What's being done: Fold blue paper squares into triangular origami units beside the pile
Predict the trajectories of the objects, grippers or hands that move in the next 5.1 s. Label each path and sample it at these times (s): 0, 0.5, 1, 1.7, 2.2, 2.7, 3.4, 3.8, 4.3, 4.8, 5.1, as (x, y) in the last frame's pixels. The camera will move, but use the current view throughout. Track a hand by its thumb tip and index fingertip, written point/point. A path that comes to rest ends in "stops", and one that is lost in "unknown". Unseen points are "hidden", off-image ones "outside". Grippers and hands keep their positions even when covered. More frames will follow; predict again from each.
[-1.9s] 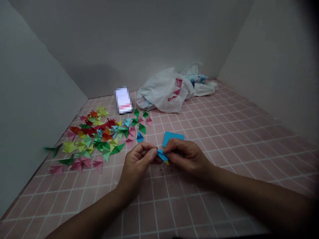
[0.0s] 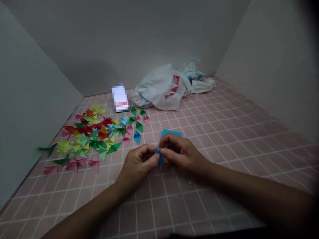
folded blue origami paper: (159, 155) (161, 157) (160, 150) (156, 144) (156, 148) (158, 149) (159, 149) (159, 150) (160, 150) (161, 148) (160, 148)
left hand: (161, 155)/(160, 157) (163, 160)/(163, 164) (161, 153)/(160, 151) (157, 149)/(155, 145) (154, 149)/(148, 141) (156, 150)/(153, 147) (159, 151)/(158, 156) (159, 151)/(156, 157) (162, 151)/(160, 159) (162, 152)/(160, 159) (161, 153)/(157, 158)
right hand: (160, 153)/(162, 153) (159, 152)/(164, 153) (161, 142)/(169, 149) (161, 144)/(167, 152) (157, 157)/(165, 161) (157, 154)/(165, 160) (160, 149)/(163, 160) (159, 150)/(163, 161) (160, 149)/(166, 157) (160, 148)/(166, 156) (158, 151)/(164, 154)

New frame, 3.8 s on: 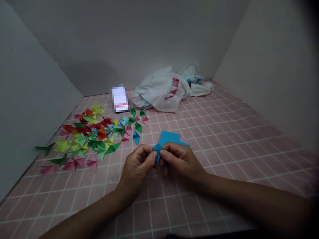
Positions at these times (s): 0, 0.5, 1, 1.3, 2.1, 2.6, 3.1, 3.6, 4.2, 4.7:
folded blue origami paper: (158, 151) (159, 151) (160, 149) (159, 148) (158, 148) (158, 151) (157, 154) (160, 155) (159, 157) (159, 159)
left hand: (157, 152)/(155, 158) (160, 152)/(159, 159) (161, 153)/(159, 159) (159, 154)/(155, 159) (153, 147)/(151, 154) (158, 151)/(154, 159) (156, 150)/(153, 158) (156, 148)/(155, 157) (157, 151)/(156, 157) (158, 152)/(157, 158)
right hand: (158, 151)/(161, 161) (159, 150)/(164, 158) (159, 149)/(165, 156) (157, 151)/(162, 155) (157, 150)/(163, 150) (156, 153)/(162, 158) (156, 153)/(160, 157) (157, 150)/(161, 157) (157, 149)/(162, 159) (156, 151)/(164, 160)

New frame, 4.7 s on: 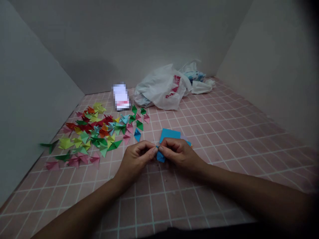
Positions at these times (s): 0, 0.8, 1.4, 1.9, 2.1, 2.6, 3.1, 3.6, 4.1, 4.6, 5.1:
folded blue origami paper: (160, 155) (156, 156) (155, 150) (158, 152) (159, 148) (159, 150) (157, 150) (159, 149) (156, 145) (156, 149) (159, 156)
left hand: (159, 149)/(158, 155) (152, 145)/(150, 156) (154, 144)/(151, 151) (158, 146)/(155, 154) (155, 147)/(153, 154) (156, 149)/(153, 158) (158, 152)/(158, 158) (155, 150)/(159, 156) (156, 147)/(155, 150) (158, 149)/(153, 150) (159, 156)/(157, 158)
right hand: (157, 148)/(164, 156) (155, 154)/(162, 161) (155, 150)/(160, 154) (156, 152)/(160, 155) (157, 151)/(160, 155) (162, 150)/(163, 157) (163, 150)/(164, 157) (165, 151)/(164, 157) (158, 147)/(162, 152) (157, 149)/(161, 152) (155, 154)/(162, 155)

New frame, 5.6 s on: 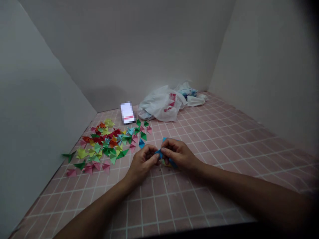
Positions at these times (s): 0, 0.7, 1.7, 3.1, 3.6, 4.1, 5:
left hand: (161, 155)/(158, 154) (157, 152)/(154, 147) (158, 152)/(156, 154) (162, 154)/(159, 153) (160, 153)/(158, 155) (161, 153)/(158, 156) (162, 154)/(161, 157)

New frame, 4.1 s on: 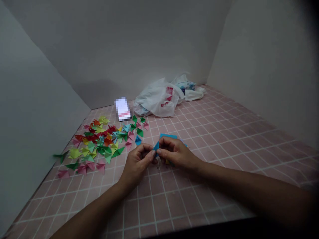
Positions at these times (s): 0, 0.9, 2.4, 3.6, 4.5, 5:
folded blue origami paper: (156, 148) (156, 149) (154, 155) (156, 151) (157, 156) (157, 151)
left hand: (157, 150)/(155, 153) (159, 151)/(157, 155) (153, 148)/(152, 158) (159, 153)/(155, 160) stops
right hand: (155, 151)/(160, 151) (156, 153)/(160, 154) (155, 152)/(162, 157) (156, 145)/(162, 153) (155, 147)/(161, 154) (156, 148)/(161, 154)

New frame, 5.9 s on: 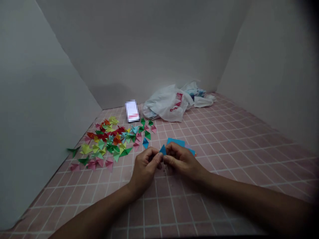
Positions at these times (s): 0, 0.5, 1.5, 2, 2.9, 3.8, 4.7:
left hand: (163, 154)/(162, 161) (164, 152)/(161, 161) (164, 151)/(162, 156) (166, 153)/(159, 150) (166, 154)/(161, 150) (165, 154)/(162, 155) (166, 155)/(163, 167)
right hand: (162, 155)/(167, 157) (161, 159)/(166, 162) (166, 149)/(168, 156) (164, 154)/(166, 157) (166, 154)/(169, 159) (165, 156)/(168, 160) (168, 156)/(173, 167)

